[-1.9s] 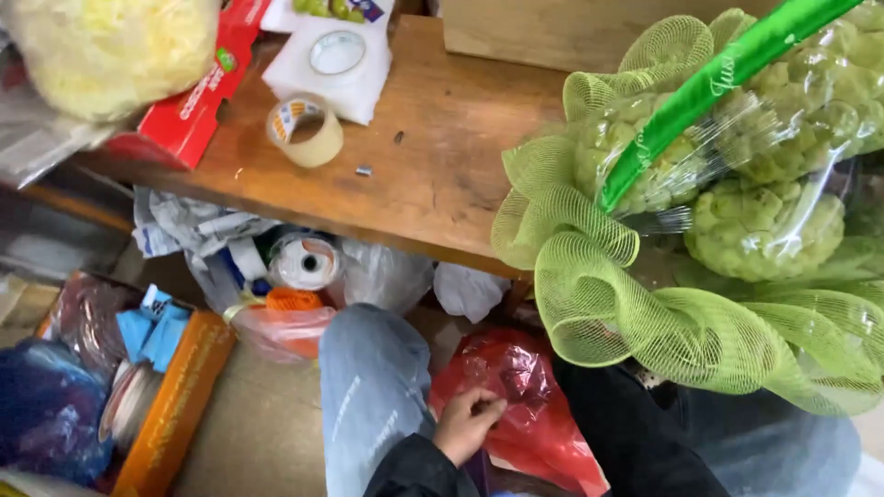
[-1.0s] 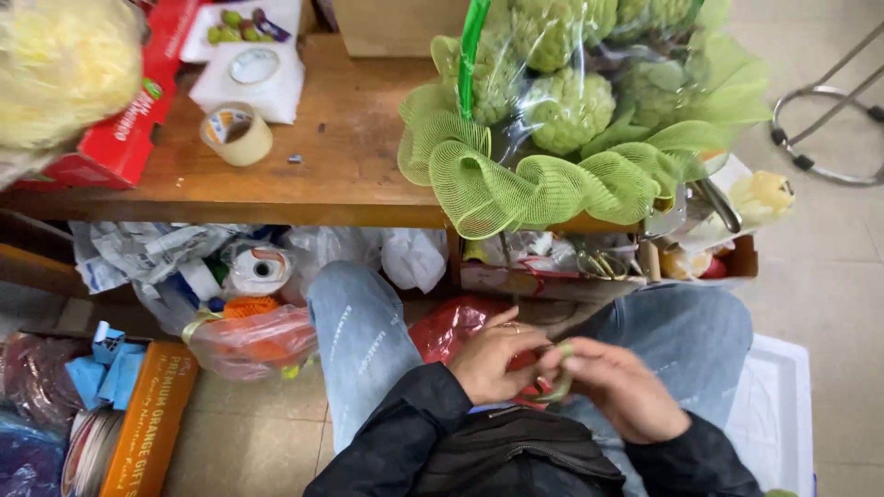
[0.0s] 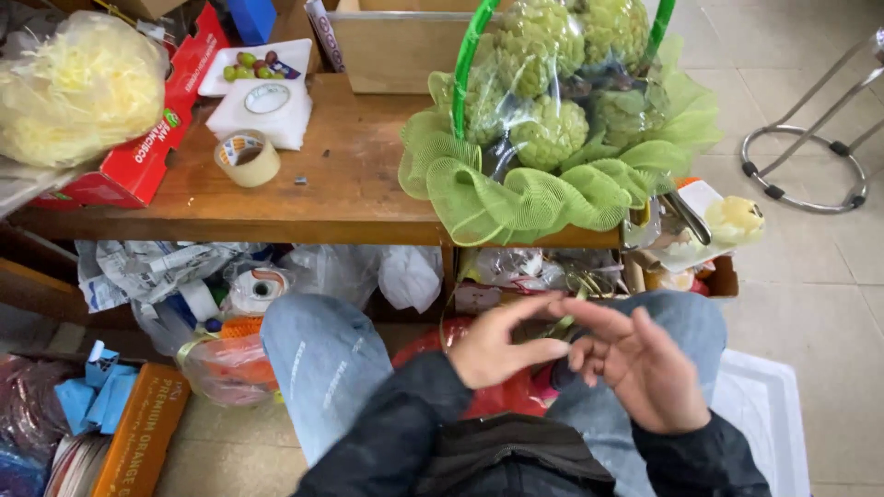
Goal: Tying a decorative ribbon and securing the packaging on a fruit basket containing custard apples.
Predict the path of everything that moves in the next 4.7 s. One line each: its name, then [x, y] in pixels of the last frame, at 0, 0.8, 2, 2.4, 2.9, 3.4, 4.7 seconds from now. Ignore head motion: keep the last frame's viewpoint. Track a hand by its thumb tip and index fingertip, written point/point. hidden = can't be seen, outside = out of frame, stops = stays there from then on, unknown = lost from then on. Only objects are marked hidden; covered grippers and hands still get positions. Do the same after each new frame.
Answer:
custard apple basket with green mesh and handle: [555, 117] [555, 117] [557, 131] [557, 123] [554, 117] [553, 112] [524, 125]
thin green ribbon: [564, 320] [528, 270] hidden hidden hidden hidden hidden
metal staple gun: [666, 215] hidden [580, 283] [580, 239] [571, 240] hidden [671, 201]
left hand: [556, 350]/[556, 308] [513, 281]/[517, 283] [517, 226]/[514, 207] [531, 221]/[527, 204] [524, 213]/[520, 203] [458, 233]/[457, 232] [441, 235]/[443, 228]
right hand: [646, 312]/[574, 308] [650, 212]/[670, 197] [594, 313]/[592, 276] [579, 259]/[589, 228] [575, 251]/[576, 218] [654, 226]/[677, 234] [589, 227]/[594, 236]

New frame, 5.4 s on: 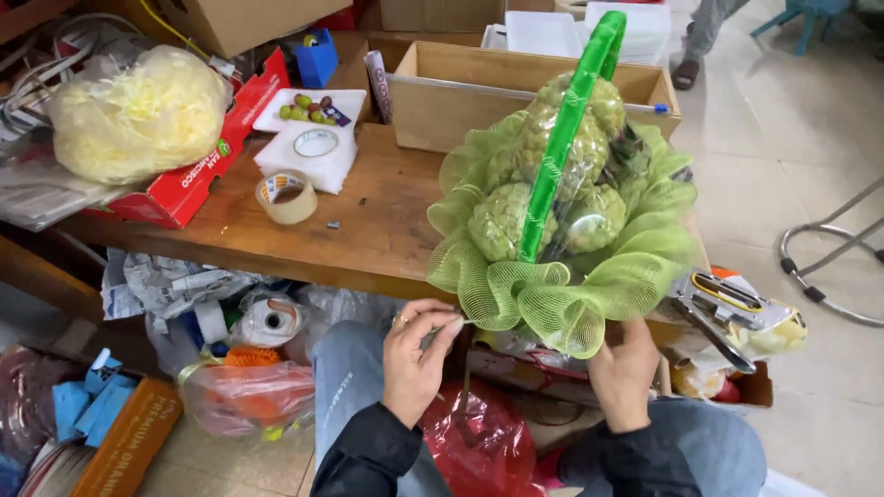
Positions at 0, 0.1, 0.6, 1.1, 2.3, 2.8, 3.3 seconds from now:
custard apple basket with green mesh and handle: [564, 207] [562, 205] [558, 204] [567, 192] [512, 209] [503, 231] [501, 234]
metal staple gun: [716, 311] [716, 311] [716, 311] [716, 311] [697, 323] [563, 336] [564, 330]
left hand: [459, 322]/[462, 322] [457, 310]/[459, 310] [450, 272]/[455, 252] [477, 266]/[477, 246] [486, 287]/[488, 281] [497, 278]/[498, 267] [499, 277]/[500, 271]
right hand: [586, 315]/[601, 306] [579, 325]/[584, 315] [590, 322]/[597, 308] [616, 300]/[628, 291] [698, 357]/[719, 332] [588, 377]/[607, 334] [588, 363]/[612, 324]

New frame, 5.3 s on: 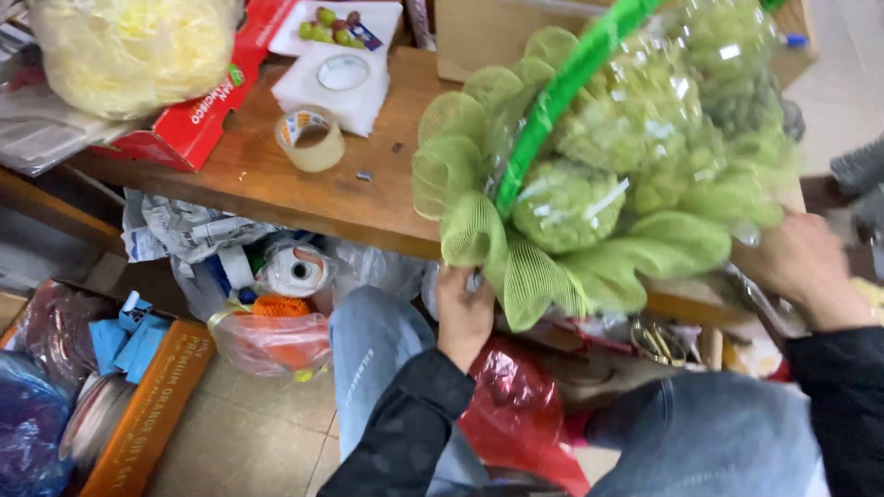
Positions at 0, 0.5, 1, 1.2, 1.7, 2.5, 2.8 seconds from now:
custard apple basket with green mesh and handle: [608, 159] [594, 178] [588, 171] [589, 173] [602, 164] [613, 160] [611, 183]
metal staple gun: [746, 283] [749, 277] [633, 316] [630, 310] [663, 314] [801, 281] [801, 281]
left hand: [497, 271]/[504, 249] [491, 254]/[496, 237] [484, 252]/[488, 233] [482, 252]/[487, 233] [490, 256]/[491, 250] [448, 214]/[449, 192] [536, 302]/[530, 282]
right hand: [761, 285]/[803, 248] [744, 346]/[768, 311] [638, 339]/[645, 300] [639, 334]/[642, 293] [654, 345]/[674, 297] [650, 265]/[652, 234] [676, 237]/[679, 220]

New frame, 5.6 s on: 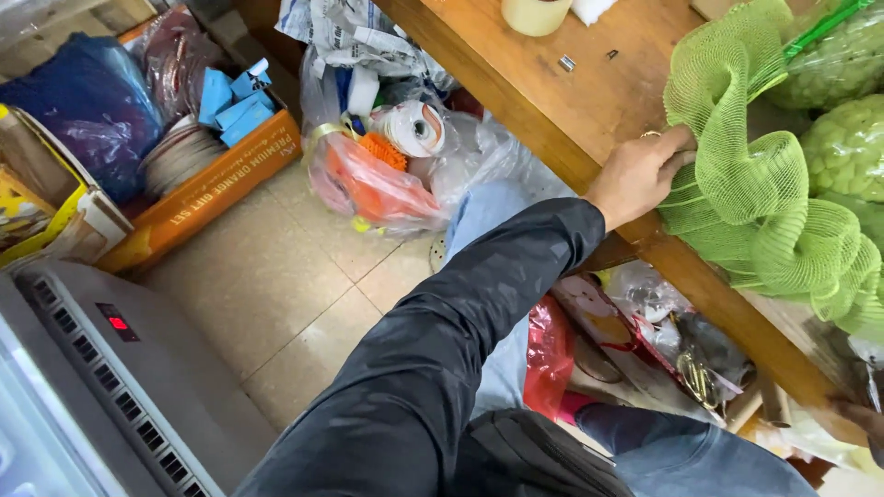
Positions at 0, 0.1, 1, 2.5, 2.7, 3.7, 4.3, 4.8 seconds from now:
custard apple basket with green mesh and handle: [808, 166] [812, 166] [841, 152] outside stops
thin green ribbon: hidden hidden hidden [697, 185] [704, 204] [699, 214] [708, 210] [651, 247]
metal staple gun: hidden [868, 369] [746, 258] [875, 382] [881, 372] outside stops
gold-handled scissors: [698, 376] [698, 376] [698, 376] [698, 376] [698, 376] [738, 434] [845, 313] [733, 421]
left hand: [696, 155]/[692, 150] [696, 155]/[693, 150] [694, 154]/[687, 151] [691, 185]/[684, 188] [694, 207]/[691, 205] [679, 219]/[689, 213] [661, 230]/[677, 226] [631, 245]/[636, 242]

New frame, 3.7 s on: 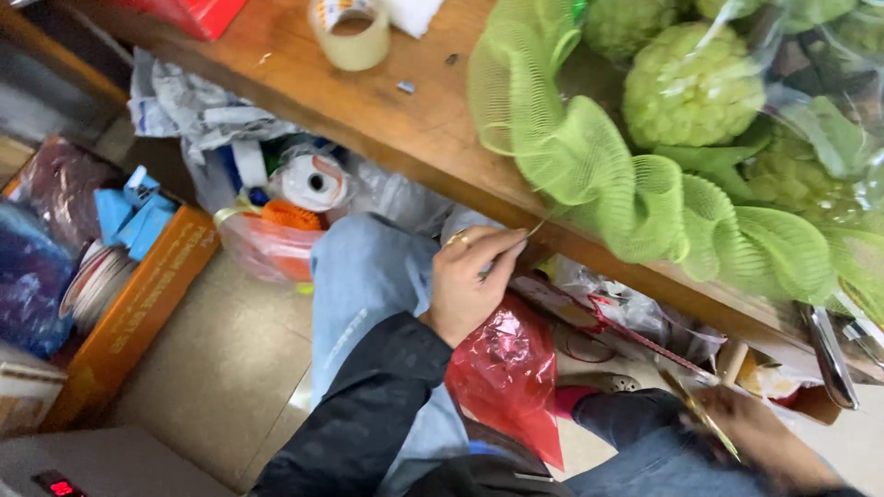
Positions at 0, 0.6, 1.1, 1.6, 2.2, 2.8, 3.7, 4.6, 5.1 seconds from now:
thin green ribbon: [533, 231] [540, 224] [523, 263] [549, 303] [564, 307] [555, 308] outside outside outside
gold-handled scissors: [698, 410] [699, 301] [664, 417] [646, 319] [646, 319] [646, 319] hidden hidden hidden
left hand: [517, 240]/[522, 233] [506, 255]/[517, 248] [503, 267]/[508, 261] [529, 310]/[535, 306] [547, 319]/[546, 315] [550, 323]/[544, 320] outside outside outside
right hand: [687, 402]/[685, 407] [704, 270]/[651, 265] [653, 409]/[662, 424] [662, 359]/[663, 356] [724, 374]/[733, 376] [565, 398]/[560, 391] outside outside outside

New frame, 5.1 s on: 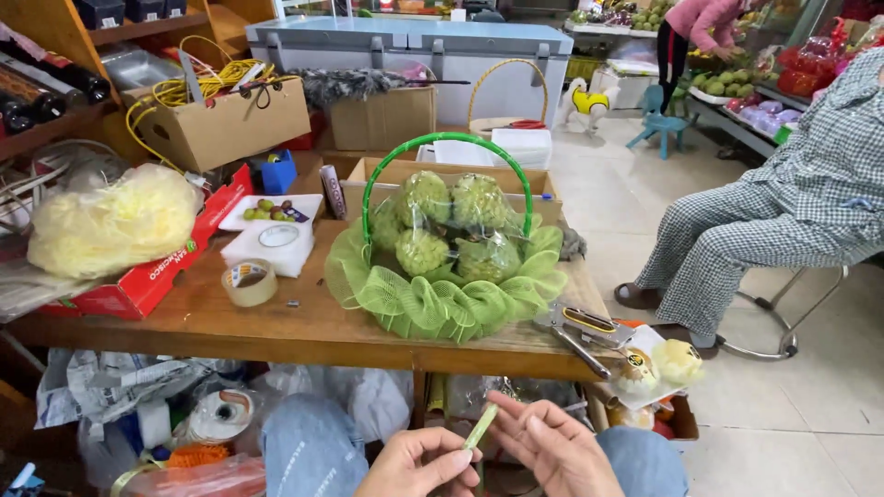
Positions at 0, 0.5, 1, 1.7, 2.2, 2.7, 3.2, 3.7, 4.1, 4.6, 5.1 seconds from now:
thin green ribbon: [479, 427] [495, 397] [491, 427] [483, 431] [476, 419] [470, 424] [470, 426] [460, 436] [460, 440] [463, 444] [473, 442]
left hand: [470, 454]/[480, 459] [459, 439]/[460, 441] [468, 438]/[469, 435] [482, 451]/[485, 446] [472, 430]/[475, 443] [469, 436]/[471, 441] [467, 437]/[469, 434] [459, 436]/[463, 415] [460, 436]/[465, 425] [457, 442]/[467, 426] [467, 452]/[476, 434]
right hand: [530, 422]/[524, 427] [563, 383]/[558, 391] [528, 388]/[521, 399] [516, 388]/[508, 400] [496, 438]/[488, 434] [496, 431]/[491, 425] [490, 435]/[490, 428] [468, 456]/[467, 447] [471, 455]/[470, 447] [470, 457]/[470, 447] [485, 459]/[477, 443]

